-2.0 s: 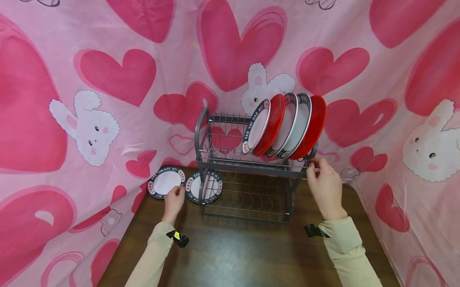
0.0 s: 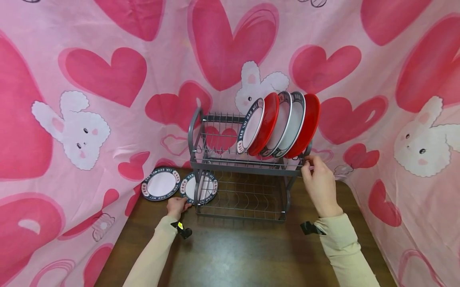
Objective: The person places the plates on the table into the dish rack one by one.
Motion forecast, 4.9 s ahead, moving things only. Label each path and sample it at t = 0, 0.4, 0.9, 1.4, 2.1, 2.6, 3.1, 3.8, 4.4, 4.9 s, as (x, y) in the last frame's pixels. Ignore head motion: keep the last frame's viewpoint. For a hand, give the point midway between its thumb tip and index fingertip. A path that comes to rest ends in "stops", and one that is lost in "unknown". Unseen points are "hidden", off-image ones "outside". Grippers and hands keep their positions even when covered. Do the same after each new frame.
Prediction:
white plate with dark lettered rim: (198, 187) (198, 188) (197, 188) (193, 187) (184, 186) (177, 186) (171, 185) (166, 185) (165, 187) (165, 190)
left hand: (185, 202) (183, 200) (184, 199) (180, 197) (170, 196) (163, 195) (151, 196) (143, 195) (139, 195) (136, 196)

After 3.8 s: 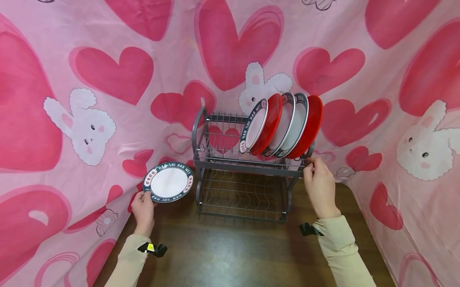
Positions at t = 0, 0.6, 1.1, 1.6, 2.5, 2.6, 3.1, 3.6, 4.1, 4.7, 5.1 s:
white plate with dark lettered rim: (169, 183) (168, 185) (168, 187) (168, 191) (168, 195) (169, 194) (174, 195) (181, 196) (187, 193) (197, 185) (202, 181)
left hand: (146, 192) (142, 192) (140, 192) (138, 192) (135, 188) (135, 188) (139, 186) (145, 184) (152, 180) (163, 175) (168, 172)
right hand: (312, 163) (312, 163) (312, 163) (312, 163) (312, 163) (312, 163) (311, 163) (326, 159) (307, 160) (283, 163) (269, 162)

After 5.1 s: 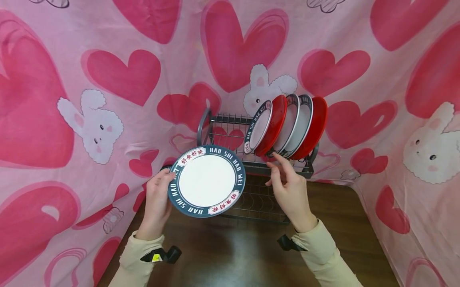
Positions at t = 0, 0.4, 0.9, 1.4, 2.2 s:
white plate with dark lettered rim: (206, 181) (211, 180) (215, 178) (217, 177) (231, 173)
left hand: (173, 172) (177, 170) (183, 170) (184, 170) (188, 160)
right hand: (273, 162) (254, 163) (245, 163) (246, 161) (259, 155)

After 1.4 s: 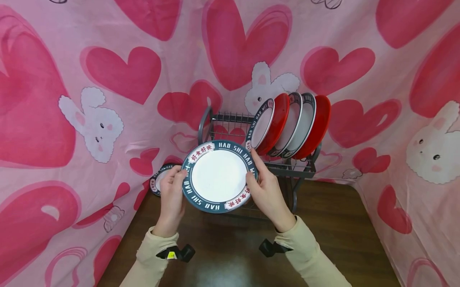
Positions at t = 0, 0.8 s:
white plate with dark lettered rim: (219, 176) (234, 173)
left hand: (186, 170) (190, 159)
right hand: (249, 161) (262, 154)

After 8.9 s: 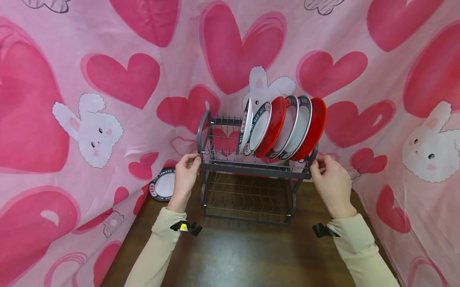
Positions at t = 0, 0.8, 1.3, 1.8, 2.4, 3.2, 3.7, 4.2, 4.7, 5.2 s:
left hand: (199, 157) (197, 156) (181, 162) (170, 176) (168, 192) (164, 200) (162, 202) stops

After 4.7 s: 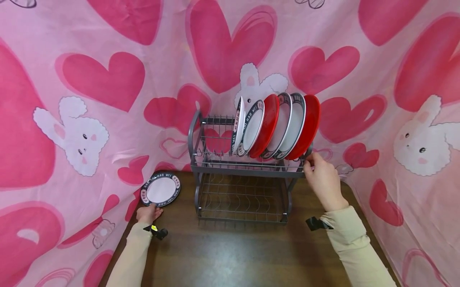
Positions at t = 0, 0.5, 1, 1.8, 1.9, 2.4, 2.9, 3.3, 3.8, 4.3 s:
white plate with dark lettered rim: (160, 190) (160, 190) (160, 192) (160, 193) (162, 192) (165, 189) (167, 186) (166, 184) (164, 180) (160, 176)
left hand: (153, 208) (153, 207) (149, 207) (148, 208) (148, 207) (150, 204) (150, 200) (149, 197) (145, 194) (137, 189)

